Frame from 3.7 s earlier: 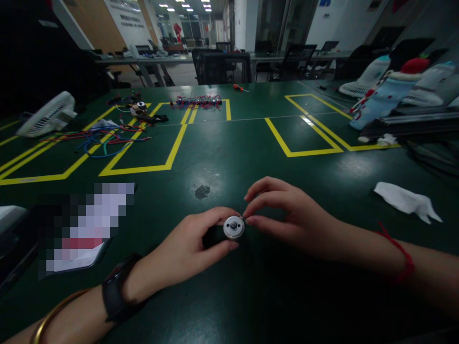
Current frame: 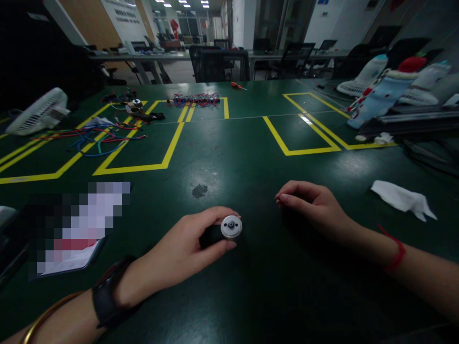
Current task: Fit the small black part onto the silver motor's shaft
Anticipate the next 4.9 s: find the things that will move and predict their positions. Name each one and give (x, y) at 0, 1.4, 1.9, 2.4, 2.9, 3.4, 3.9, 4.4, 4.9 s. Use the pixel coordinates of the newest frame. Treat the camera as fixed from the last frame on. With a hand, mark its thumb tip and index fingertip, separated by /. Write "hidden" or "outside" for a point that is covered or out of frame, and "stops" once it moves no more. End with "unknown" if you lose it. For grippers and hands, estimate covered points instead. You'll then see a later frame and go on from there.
small black ring-shaped part: (231, 225) (234, 223) (256, 219) (260, 230) (262, 231) (262, 231) (260, 232) (234, 222) (234, 225)
right hand: (282, 199)/(280, 200) (243, 230)/(232, 223) (264, 221)/(256, 220) (269, 236)/(259, 231) (285, 194)/(281, 193) (278, 212)/(273, 210) (268, 238)/(262, 232) (240, 227)/(233, 224) (240, 229)/(233, 225)

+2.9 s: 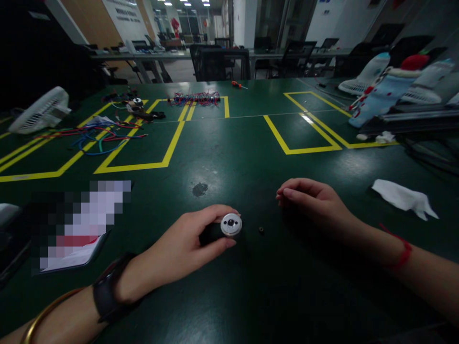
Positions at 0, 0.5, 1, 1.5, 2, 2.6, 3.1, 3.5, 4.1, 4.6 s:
small black ring-shaped part: (261, 229) (261, 229) (259, 231) (233, 220) (233, 223) (231, 223) (231, 223) (231, 223) (230, 219) (260, 227)
right hand: (284, 192)/(280, 192) (277, 210)/(273, 209) (267, 237)/(261, 231) (239, 225)/(232, 222) (239, 227)/(232, 223) (277, 193)/(276, 196) (277, 196)/(274, 198) (264, 211)/(260, 212) (235, 222)/(231, 220) (267, 231)/(261, 227)

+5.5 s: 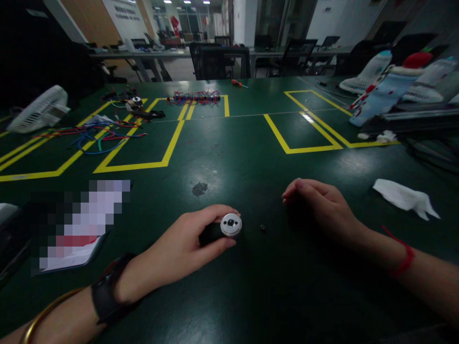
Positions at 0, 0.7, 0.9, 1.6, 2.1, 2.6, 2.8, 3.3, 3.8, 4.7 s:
small black ring-shaped part: (263, 226) (263, 226) (257, 226) (231, 223) (231, 223) (231, 223) (231, 223) (231, 223) (232, 220) (261, 228)
right hand: (295, 179)/(285, 196) (271, 235)/(264, 221) (263, 230)/(258, 226) (236, 231)/(230, 224) (289, 188)/(284, 187) (287, 188)/(283, 186) (287, 189)/(281, 186) (259, 228)/(246, 215) (236, 226)/(230, 221) (266, 233)/(259, 230)

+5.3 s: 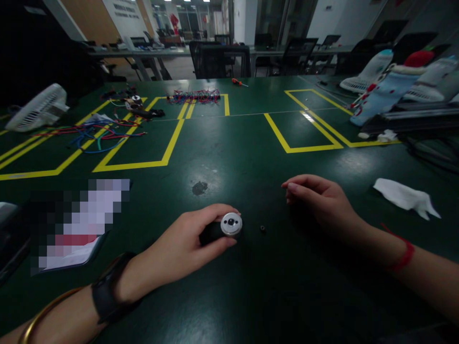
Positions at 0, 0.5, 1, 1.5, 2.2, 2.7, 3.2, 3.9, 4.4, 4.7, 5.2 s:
small black ring-shaped part: (263, 228) (263, 228) (259, 227) (230, 221) (231, 222) (231, 222) (231, 222) (230, 220) (262, 226) stops
right hand: (287, 185)/(284, 185) (283, 195)/(278, 195) (267, 232)/(260, 229) (236, 227)/(230, 222) (285, 200)/(282, 206) (286, 196)/(281, 202) (284, 202)/(279, 207) (234, 227)/(230, 225) (269, 231)/(261, 227) (268, 233)/(259, 227) (294, 184)/(285, 189)

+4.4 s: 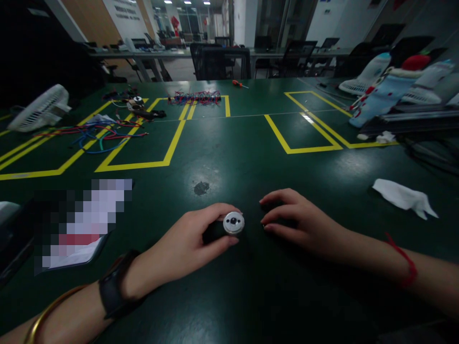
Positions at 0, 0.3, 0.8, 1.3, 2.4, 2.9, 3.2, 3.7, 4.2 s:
small black ring-shaped part: (263, 226) (262, 227) (264, 227) (264, 227) (239, 216) (232, 217) (234, 221) stops
right hand: (270, 230)/(263, 226) (269, 232)/(260, 227) (295, 185)/(286, 189) (296, 183)/(287, 189) (245, 221)/(240, 216) (239, 221)/(230, 216) (246, 227)/(232, 218) (285, 194)/(282, 198) (284, 193)/(281, 196)

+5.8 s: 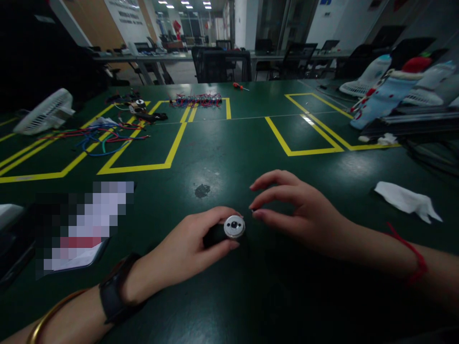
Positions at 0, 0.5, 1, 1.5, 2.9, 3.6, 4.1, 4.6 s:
small black ring-shaped part: (252, 211) (264, 231) (264, 231) (264, 231) (264, 231) (264, 231) (264, 231) (235, 223)
left hand: (234, 243)/(242, 223) (234, 243)/(243, 220) (234, 242)/(243, 220) (233, 242)/(243, 219) (234, 244)/(242, 221) (231, 242)/(244, 212) stops
right hand: (258, 217)/(253, 213) (272, 232)/(263, 224) (288, 197)/(286, 194) (281, 227)/(270, 223) (266, 211)/(262, 215) (289, 192)/(285, 196) (287, 194)/(282, 199) (241, 230)/(234, 222)

